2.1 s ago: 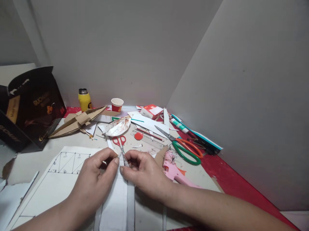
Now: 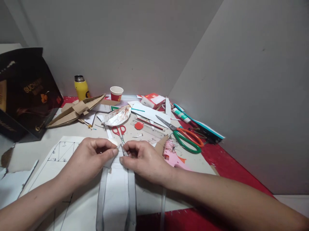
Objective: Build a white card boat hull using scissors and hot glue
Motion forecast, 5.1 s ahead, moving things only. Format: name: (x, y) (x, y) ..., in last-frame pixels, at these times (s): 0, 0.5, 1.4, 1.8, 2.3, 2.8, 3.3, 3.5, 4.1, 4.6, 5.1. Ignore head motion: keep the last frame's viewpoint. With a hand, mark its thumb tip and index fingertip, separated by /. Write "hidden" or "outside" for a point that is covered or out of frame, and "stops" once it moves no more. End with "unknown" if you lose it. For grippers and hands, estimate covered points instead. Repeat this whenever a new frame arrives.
white card boat hull: (117, 191) (112, 185) (113, 184) (113, 186) (115, 179) (117, 181) (120, 179) (121, 181) (120, 184) stops
left hand: (117, 151)/(120, 155) (117, 148)/(121, 148) (115, 153)/(125, 141) (116, 152)/(116, 131) (118, 151)/(118, 139) (121, 152)/(120, 164) (122, 151)/(126, 155) (117, 148)/(122, 141) (119, 148)/(125, 145) (120, 147)/(125, 146) (119, 146)/(123, 143)
right hand: (124, 161)/(122, 159) (122, 158)/(125, 155) (122, 150)/(119, 154) (121, 148)/(120, 147) (129, 141)/(127, 141) (125, 144)/(126, 137) (125, 150)/(129, 159) (125, 152)/(130, 161) (124, 154)/(135, 163) (123, 154)/(134, 163) (121, 151)/(129, 161)

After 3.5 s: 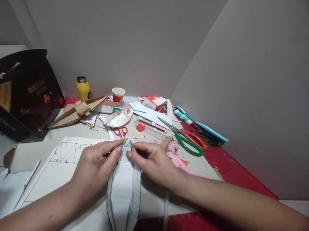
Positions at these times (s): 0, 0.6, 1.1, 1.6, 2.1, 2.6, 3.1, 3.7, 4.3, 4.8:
white card boat hull: (124, 184) (123, 186) (121, 187) (122, 187) (124, 187) (126, 187) (129, 186) (130, 185) (130, 186) (134, 188)
left hand: (120, 150)/(125, 143) (122, 150)/(127, 147) (123, 149)/(128, 148) (121, 147)/(126, 144) (120, 148)/(124, 145) (120, 148)/(123, 145) (121, 149)/(122, 151) (123, 150)/(127, 149) (121, 149)/(128, 148) (121, 150)/(123, 157)
right hand: (128, 154)/(133, 162) (127, 156)/(138, 165) (126, 156)/(137, 165) (124, 153)/(132, 163) (123, 151)/(127, 162) (122, 151)/(127, 162) (125, 151)/(132, 163) (126, 153)/(136, 164) (122, 152)/(131, 162) (121, 155)/(127, 164)

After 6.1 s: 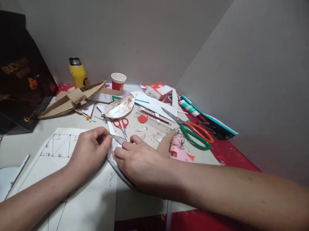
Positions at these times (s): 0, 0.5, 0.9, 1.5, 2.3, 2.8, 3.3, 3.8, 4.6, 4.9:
white card boat hull: (129, 168) (132, 165) (125, 196) (124, 202) (137, 192) (131, 191) (130, 190) (124, 190) (130, 196) (131, 199)
left hand: (110, 138)/(110, 144) (107, 134)/(107, 142) (115, 144)/(119, 151) (116, 145)/(122, 151) (136, 160)/(133, 149) (130, 156)/(128, 155) (126, 152)/(125, 161) (124, 150)/(128, 155) (127, 152)/(132, 140) (128, 154)/(135, 145)
right hand: (123, 167)/(122, 167) (131, 144)/(121, 136) (120, 155)/(118, 161) (113, 157)/(113, 160) (133, 144)/(132, 150) (127, 145)/(129, 154) (125, 147)/(126, 152) (134, 155)/(124, 144) (139, 154)/(150, 166) (137, 155)/(147, 166)

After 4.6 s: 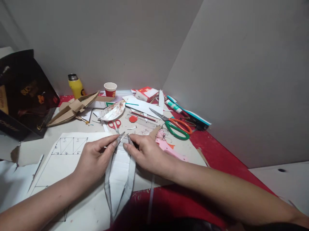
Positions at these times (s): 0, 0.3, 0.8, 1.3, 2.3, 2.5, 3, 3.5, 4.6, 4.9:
white card boat hull: (120, 172) (120, 174) (120, 176) (119, 175) (107, 167) (106, 168) (109, 173) (112, 174) (112, 176) (113, 177)
pink hot glue gun: (164, 144) (164, 144) (164, 144) (164, 144) (163, 147) (164, 146) (231, 126) (152, 156) (145, 165) (148, 162)
left hand: (116, 143)/(120, 135) (118, 145)/(123, 139) (120, 145)/(121, 143) (119, 145)/(121, 141) (114, 139)/(114, 136) (114, 141)/(115, 137) (116, 145)/(115, 143) (116, 146)/(117, 139) (111, 148)/(112, 130) (111, 148)/(112, 131)
right hand: (126, 145)/(133, 151) (125, 146)/(131, 152) (123, 146)/(125, 152) (122, 145)/(125, 152) (168, 155)/(162, 141) (172, 153)/(166, 142) (222, 125)/(195, 121) (144, 160)/(143, 161) (143, 169)/(149, 170) (147, 166)/(152, 169)

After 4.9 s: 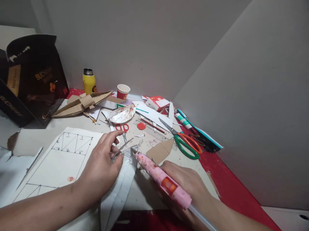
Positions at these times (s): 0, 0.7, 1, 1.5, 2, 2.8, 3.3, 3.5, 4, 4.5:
white card boat hull: (118, 188) (118, 189) (118, 189) (118, 190) (119, 191) (115, 180) (124, 191) (123, 189) (123, 185) (123, 184)
pink hot glue gun: (164, 180) (156, 182) (166, 182) (156, 185) (162, 184) (167, 157) (172, 158) stops
left hand: (119, 153)/(123, 134) (118, 153)/(124, 133) (118, 153)/(124, 134) (119, 154)/(124, 134) (119, 155)/(125, 135) (126, 150)/(119, 143) (136, 160)/(124, 150) (134, 158)/(125, 149) (130, 150)/(128, 153) (129, 151)/(130, 151)
right hand: (160, 183)/(166, 188) (154, 185)/(161, 189) (161, 184)/(167, 189) (154, 187)/(160, 194) (158, 185)/(163, 192) (176, 168)/(175, 154) (136, 164)/(141, 166) (138, 158)/(141, 162) (134, 158)/(141, 162) (133, 157)/(139, 163)

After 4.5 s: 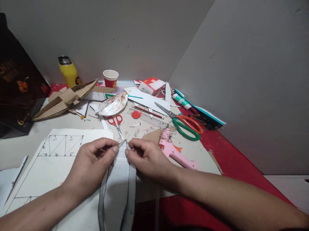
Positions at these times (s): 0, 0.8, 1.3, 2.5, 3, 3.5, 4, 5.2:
white card boat hull: (118, 185) (118, 189) (119, 188) (120, 174) (115, 167) (121, 180) (124, 184) (122, 201)
left hand: (120, 148)/(122, 147) (120, 149)/(123, 148) (121, 148)/(124, 147) (123, 154)/(126, 145) (114, 149)/(117, 138) (114, 145)/(115, 133) (114, 146)/(118, 141) (114, 149)/(116, 146)
right hand: (127, 153)/(134, 159) (125, 153)/(138, 161) (125, 152)/(135, 161) (129, 146)/(127, 138) (117, 154)/(114, 147) (122, 145)/(119, 149) (123, 146)/(121, 152) (118, 153)/(128, 163)

